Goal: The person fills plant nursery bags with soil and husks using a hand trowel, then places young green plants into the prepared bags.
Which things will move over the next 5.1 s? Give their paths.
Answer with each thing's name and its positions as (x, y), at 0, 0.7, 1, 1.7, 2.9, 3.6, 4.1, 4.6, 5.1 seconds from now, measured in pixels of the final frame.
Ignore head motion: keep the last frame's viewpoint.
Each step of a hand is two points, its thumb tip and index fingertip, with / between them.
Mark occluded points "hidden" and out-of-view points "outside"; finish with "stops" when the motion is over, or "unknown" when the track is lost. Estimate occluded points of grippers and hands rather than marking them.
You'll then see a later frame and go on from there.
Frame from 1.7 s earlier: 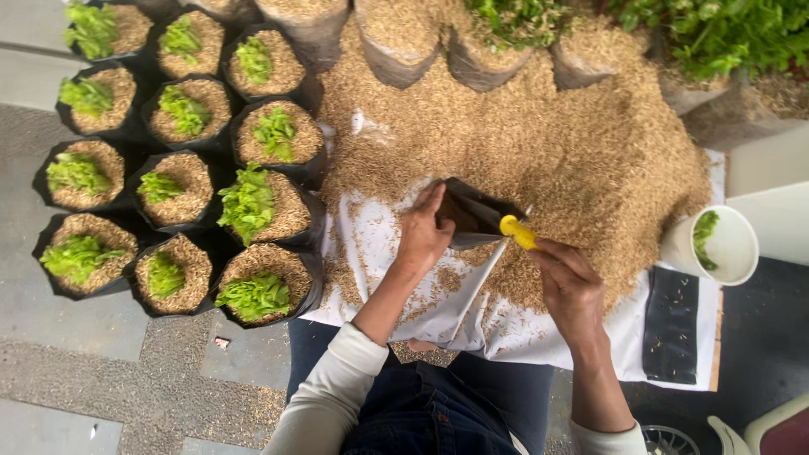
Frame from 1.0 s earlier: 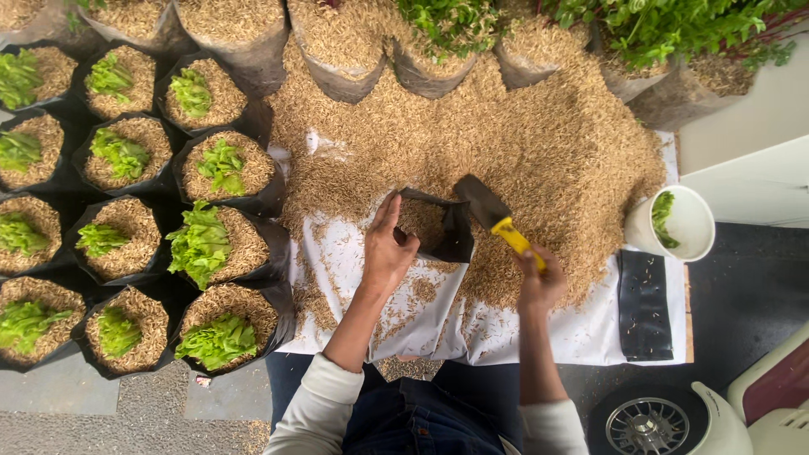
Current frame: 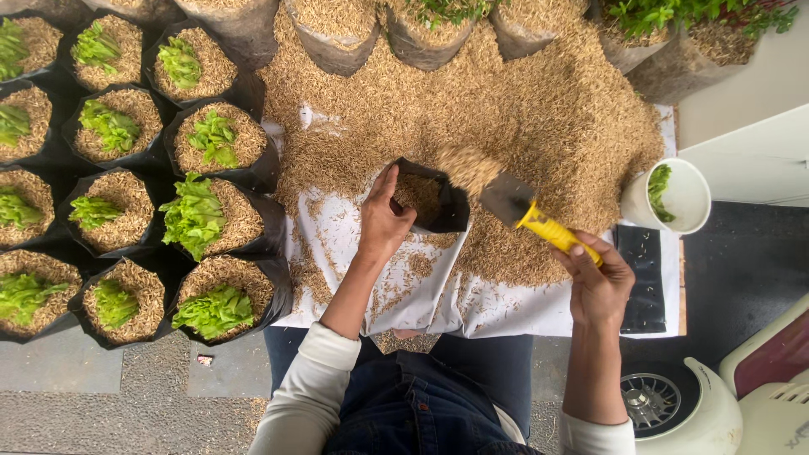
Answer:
yellow-handled hand trowel: (526, 214) (458, 228) (472, 210) (494, 182) (530, 225) (474, 188) (511, 206) (522, 203) (465, 222)
black plastic nursery bag: (427, 198) (430, 205) (427, 199) (428, 204) (423, 203) (422, 217) stops
left hand: (403, 208)/(392, 168) (402, 225)/(396, 178) (400, 220)/(393, 174) (398, 220)/(392, 174) (394, 225)/(386, 178) (395, 233)/(385, 188) (393, 228)/(382, 182) (393, 235)/(383, 189) (392, 235)/(382, 189)
right hand: (573, 244)/(580, 233) (497, 251)/(487, 246) (510, 235)/(500, 228) (515, 211)/(522, 202) (574, 267)/(579, 260) (497, 212)/(505, 204) (556, 240)/(562, 230) (553, 248)/(561, 238) (531, 214)/(534, 214)

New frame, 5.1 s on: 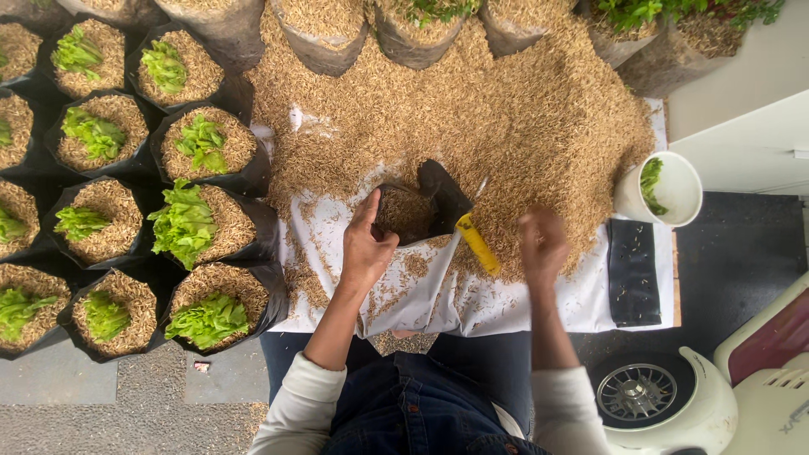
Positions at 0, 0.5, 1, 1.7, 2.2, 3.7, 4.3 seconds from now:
yellow-handled hand trowel: (460, 217) (460, 217) (460, 217) (460, 217) (460, 217) (460, 217) (483, 209)
black plastic nursery bag: (412, 215) (413, 218) (413, 216) (419, 212) (421, 222) (417, 237) (415, 229)
left hand: (385, 236)/(374, 190) (383, 236)/(372, 193) (385, 236)/(375, 190) (395, 243)/(391, 194) (382, 234)/(402, 218) (388, 240)/(389, 201) (391, 226)/(383, 189)
right hand: (524, 212)/(528, 211) (572, 116)/(580, 107) (465, 118)/(472, 99) (415, 223)/(409, 225) (462, 214)/(455, 188) (492, 234)/(494, 228) (510, 232)/(519, 226)

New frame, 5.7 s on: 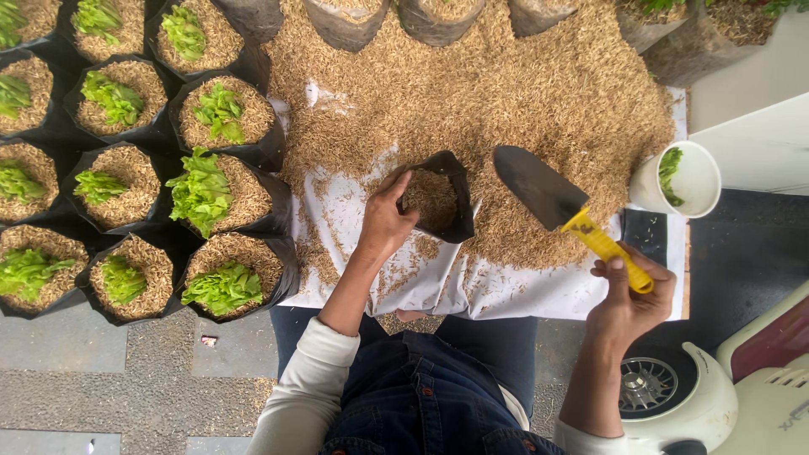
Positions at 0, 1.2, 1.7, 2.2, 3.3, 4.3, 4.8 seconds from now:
yellow-handled hand trowel: (574, 219) (546, 212) (480, 208) (559, 226) (541, 213) (569, 220) (509, 188)
right hand: (619, 258)/(633, 261) (593, 243)/(605, 239) (508, 244)/(514, 244) (586, 255)/(598, 254) (580, 245)/(594, 240) (615, 261)/(629, 266) (532, 216)/(543, 218)

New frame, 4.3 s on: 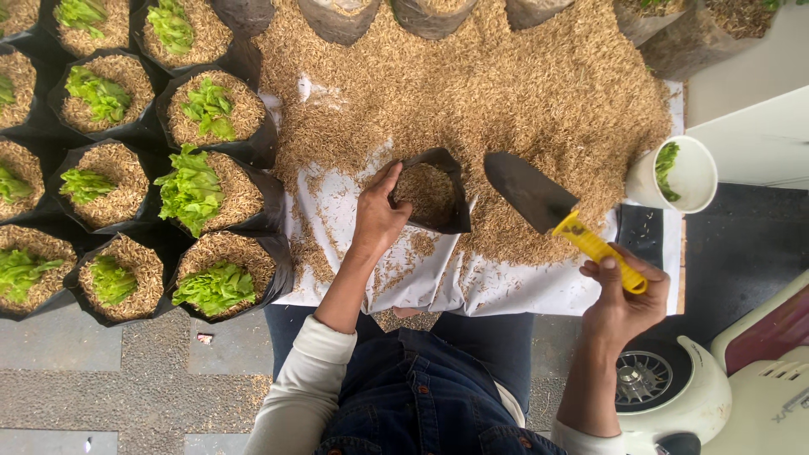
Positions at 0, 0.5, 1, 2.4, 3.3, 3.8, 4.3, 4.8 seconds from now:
yellow-handled hand trowel: (564, 221) (500, 186) (542, 191) (569, 214) (550, 188) (488, 217) (516, 207) (553, 223)
right hand: (611, 257)/(625, 263) (528, 211)/(539, 214) (579, 222)/(588, 223) (612, 251)/(627, 257) (586, 216)/(597, 218) (525, 253)/(536, 251) (555, 240)/(568, 239) (585, 246)/(598, 247)

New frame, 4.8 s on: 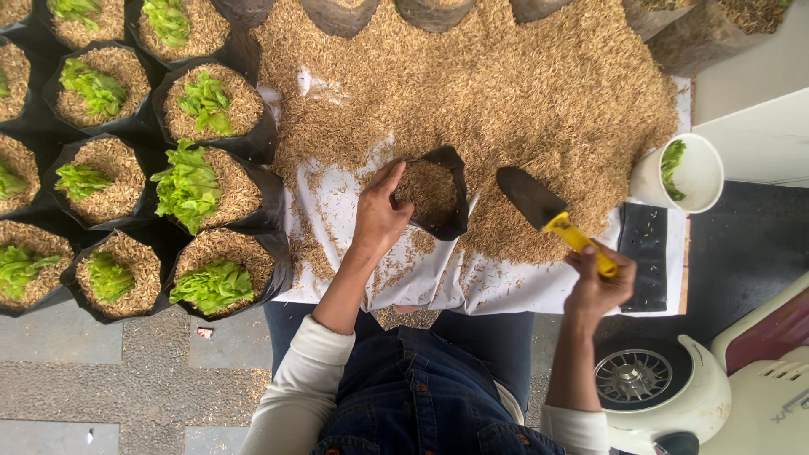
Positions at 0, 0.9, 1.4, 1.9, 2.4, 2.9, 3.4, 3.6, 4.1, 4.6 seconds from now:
yellow-handled hand trowel: (556, 221) (548, 184) (472, 216) (546, 216) (500, 166) (547, 185) (470, 221) (523, 209) (534, 165) (561, 186)
left hand: (401, 202)/(402, 161) (415, 215)/(418, 234) (418, 220)/(420, 235) stops
right hand: (589, 246)/(602, 246) (585, 215)/(596, 217) (509, 249)/(519, 249) (580, 247)/(591, 250) (521, 192)/(533, 196) (587, 217)/(600, 220) (505, 255)/(514, 259) (561, 249)/(576, 250) (556, 191)/(567, 193) (599, 217)/(610, 219)

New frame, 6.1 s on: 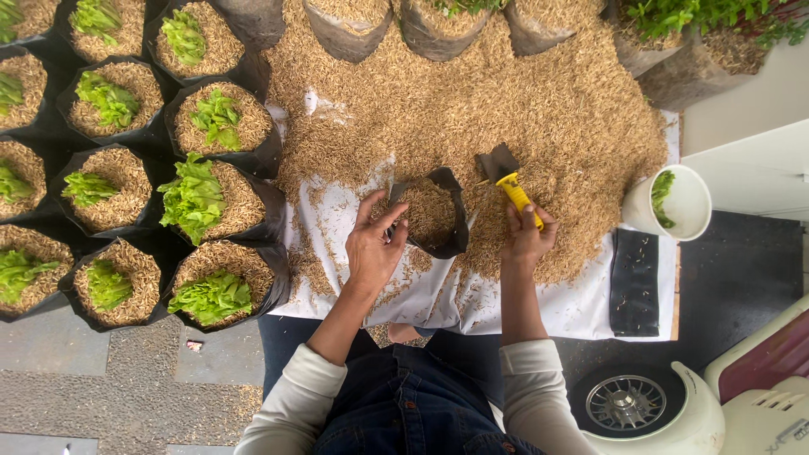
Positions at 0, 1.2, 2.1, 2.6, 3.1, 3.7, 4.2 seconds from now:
yellow-handled hand trowel: (507, 179) (521, 203) (498, 204) (498, 204) (502, 204) (544, 202) (526, 180)
left hand: (402, 223)/(405, 205) (395, 224)/(396, 189) (391, 226)/(394, 188) (396, 223)/(400, 188) (393, 226)/(397, 193) stops
right hand: (530, 205)/(540, 210) (540, 229)/(548, 233) (485, 212)/(488, 218) (433, 218)/(426, 194) (508, 244)/(525, 226) (562, 228)/(572, 226) (548, 210)/(556, 207)

